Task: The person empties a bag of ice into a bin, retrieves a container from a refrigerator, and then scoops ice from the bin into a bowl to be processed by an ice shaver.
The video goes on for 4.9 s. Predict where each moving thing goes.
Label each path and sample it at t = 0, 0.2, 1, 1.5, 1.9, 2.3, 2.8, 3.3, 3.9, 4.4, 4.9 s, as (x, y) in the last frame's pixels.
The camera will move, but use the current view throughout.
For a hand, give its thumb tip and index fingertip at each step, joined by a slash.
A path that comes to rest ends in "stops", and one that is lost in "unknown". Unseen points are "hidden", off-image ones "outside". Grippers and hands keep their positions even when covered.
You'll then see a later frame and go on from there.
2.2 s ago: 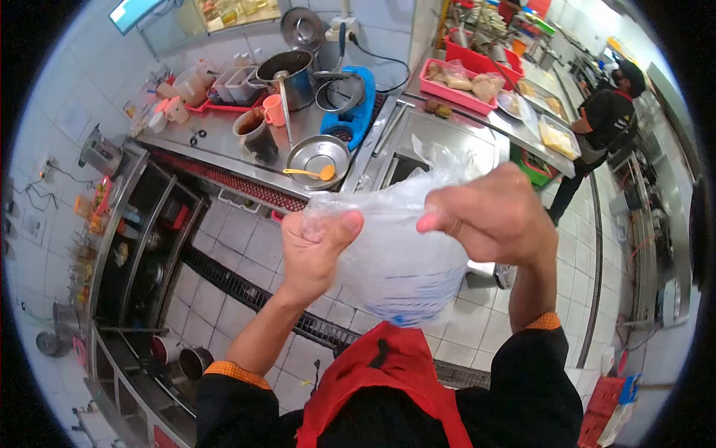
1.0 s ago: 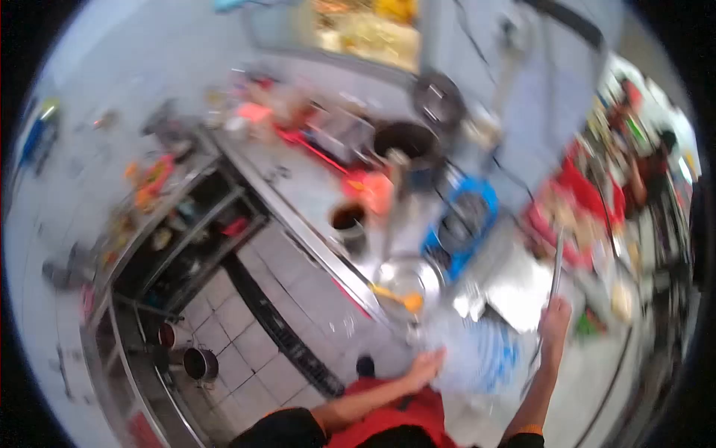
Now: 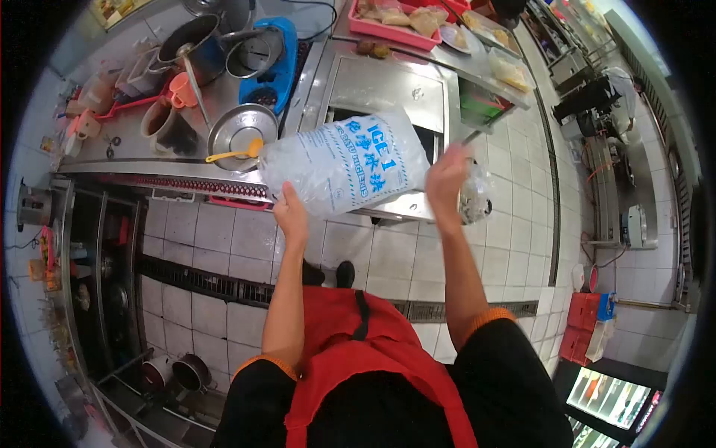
clear plastic ice bag with blue print: (345, 164) (342, 164) (342, 164) (332, 168) (324, 168) (307, 173) (327, 140) (412, 91) (355, 154) (342, 185) (345, 238)
T-shaped steel mallet: (468, 141) (408, 141) (410, 161) (396, 99) (334, 153) (377, 133) (458, 193) (473, 138) (465, 162) (433, 129) (409, 116)
left hand: (284, 183)/(299, 196) (284, 188)/(294, 195) (291, 176)/(303, 195) (287, 189)/(299, 202) (283, 171)/(295, 170) (288, 142)/(308, 152) (462, 67)/(452, 93) outside (392, 60)/(379, 75) (378, 119)/(375, 118) (316, 231)/(313, 235)
right hand: (450, 147)/(450, 150) (417, 157)/(424, 164) (422, 193)/(416, 206) (399, 168)/(389, 177) (343, 189)/(347, 204) (396, 179)/(391, 200) (470, 229)/(457, 244) (474, 175)/(463, 186) (453, 200)/(439, 210) (433, 160)/(425, 171) (412, 136)/(411, 147)

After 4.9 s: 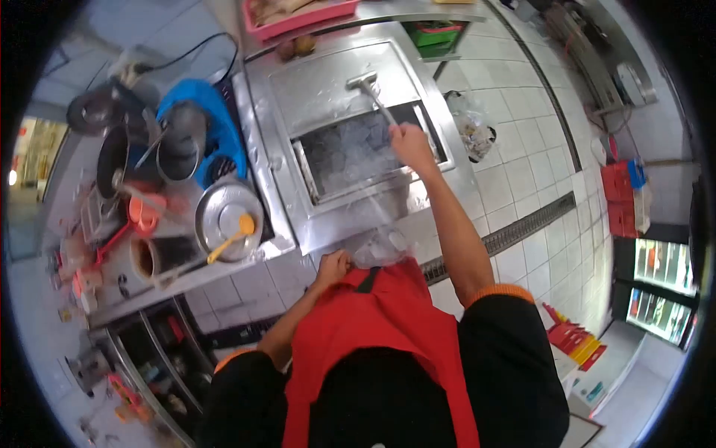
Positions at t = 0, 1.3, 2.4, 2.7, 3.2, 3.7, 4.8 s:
clear plastic ice bag with blue print: (378, 249) (359, 242) (396, 244) (435, 348) (465, 271) (392, 197) (382, 146)
T-shaped steel mallet: (378, 103) (344, 89) stops
left hand: (349, 258)/(347, 260) (332, 296)/(330, 294) (382, 247)/(376, 251) (451, 321)/(423, 324) (418, 271)/(436, 288) (397, 243)/(393, 257) (344, 180)/(362, 177)
right hand: (394, 125)/(398, 136) (410, 146)/(423, 132) (423, 325)/(429, 320) (429, 333)/(455, 298) (511, 276)/(505, 272) (392, 163)/(396, 164) (422, 125)/(420, 119)

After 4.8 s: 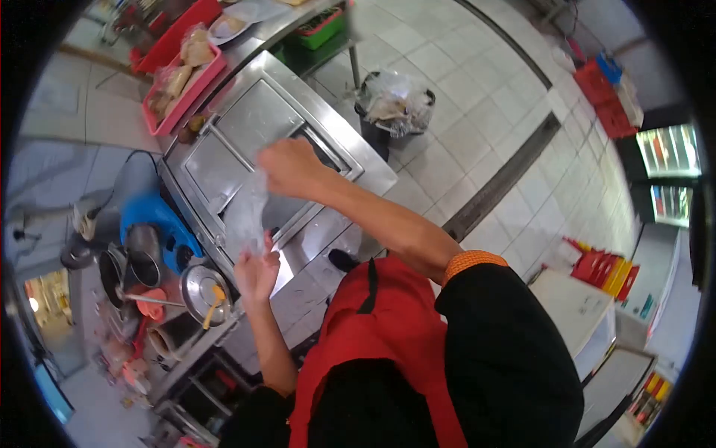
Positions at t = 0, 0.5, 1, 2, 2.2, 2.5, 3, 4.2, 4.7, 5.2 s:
clear plastic ice bag with blue print: (248, 215) (260, 154) (376, 101) (416, 100) stops
left hand: (246, 247)/(268, 231) (227, 135)/(208, 122) (244, 186)/(245, 181) (468, 166)/(465, 164) (520, 166)/(514, 168) (555, 154)/(549, 155) (630, 145)/(628, 144) (642, 189)/(639, 187) unknown
right hand: (273, 176)/(271, 170) (242, 129)/(233, 90) (410, 80)/(422, 76) (514, 270)/(513, 275) (496, 249)/(487, 254) (562, 253)/(558, 254) (649, 359)/(651, 369) (636, 283)/(633, 290) unknown

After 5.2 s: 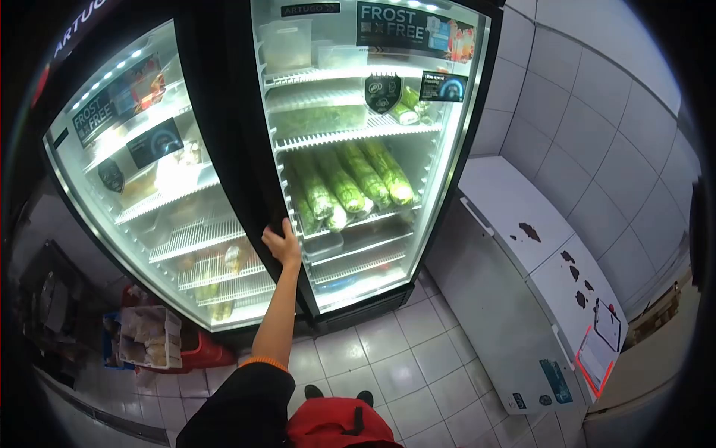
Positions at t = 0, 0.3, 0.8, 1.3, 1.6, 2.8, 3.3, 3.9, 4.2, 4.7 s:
black-framed glass refrigerator door: (364, 162) (367, 156) (516, 204) (529, 206) (529, 210) (347, 184) hidden hidden hidden hidden
left hand: (287, 219)/(270, 225) (279, 229)/(277, 230) (308, 90)/(309, 94) (361, 60)/(355, 54) (356, 54)/(351, 48) (165, 407)/(167, 406) unknown
right hand: (461, 438)/(458, 437) (403, 377)/(406, 373) (339, 351)/(345, 343) (382, 347)/(388, 341) (382, 343)/(388, 338) (329, 346)/(326, 340) outside unknown

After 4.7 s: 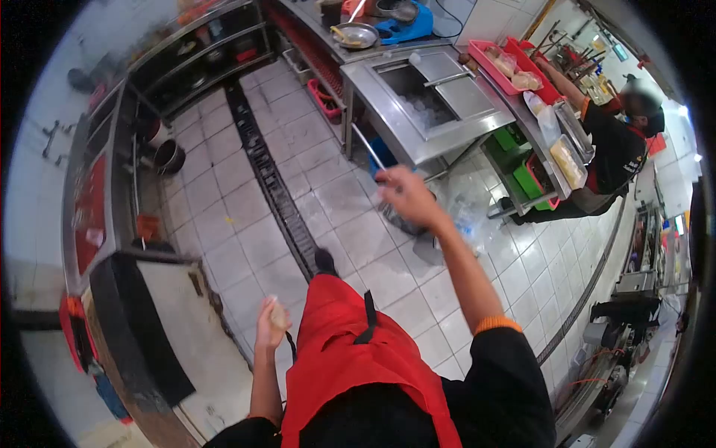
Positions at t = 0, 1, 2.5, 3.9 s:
shallow steel bowl: (355, 36) (355, 36) (355, 36) (382, 40)
small yellow food packet: (279, 318) hidden (245, 49) hidden
small whitish food packet: hidden hidden (251, 44) (357, 41)
left hand: (271, 303)/(273, 299) (221, 217)/(228, 220) (252, 35)/(254, 36) (361, 36)/(362, 39)
right hand: (382, 192)/(381, 176) (394, 79)/(398, 77) (342, 51)/(350, 48) (374, 33)/(380, 32)

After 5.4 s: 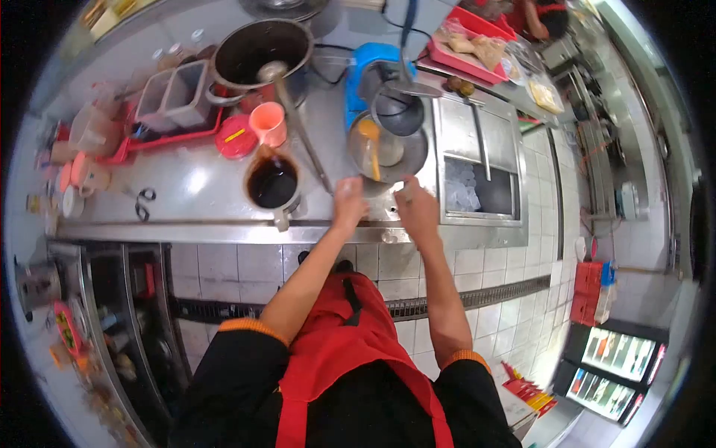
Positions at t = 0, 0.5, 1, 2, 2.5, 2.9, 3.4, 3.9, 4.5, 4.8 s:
orange plastic spoon: (373, 149) (373, 149) (389, 190) (383, 218) stops
left hand: (359, 181)/(358, 184) (380, 175)/(367, 160) (393, 202)/(383, 197) (329, 80)/(334, 82) (339, 78)/(339, 76) (328, 65)/(330, 74) (339, 185)/(334, 178) (352, 224)/(345, 215) (377, 259)/(368, 250) (379, 279)/(374, 269)
right hand: (394, 196)/(399, 177) (439, 167)/(442, 162) (474, 190)/(474, 190) (466, 207)/(465, 200) (478, 215)/(476, 207) (470, 220)/(466, 210) (460, 209)/(455, 204) (487, 190)/(488, 182) (452, 192)/(450, 185) (454, 195)/(453, 187)

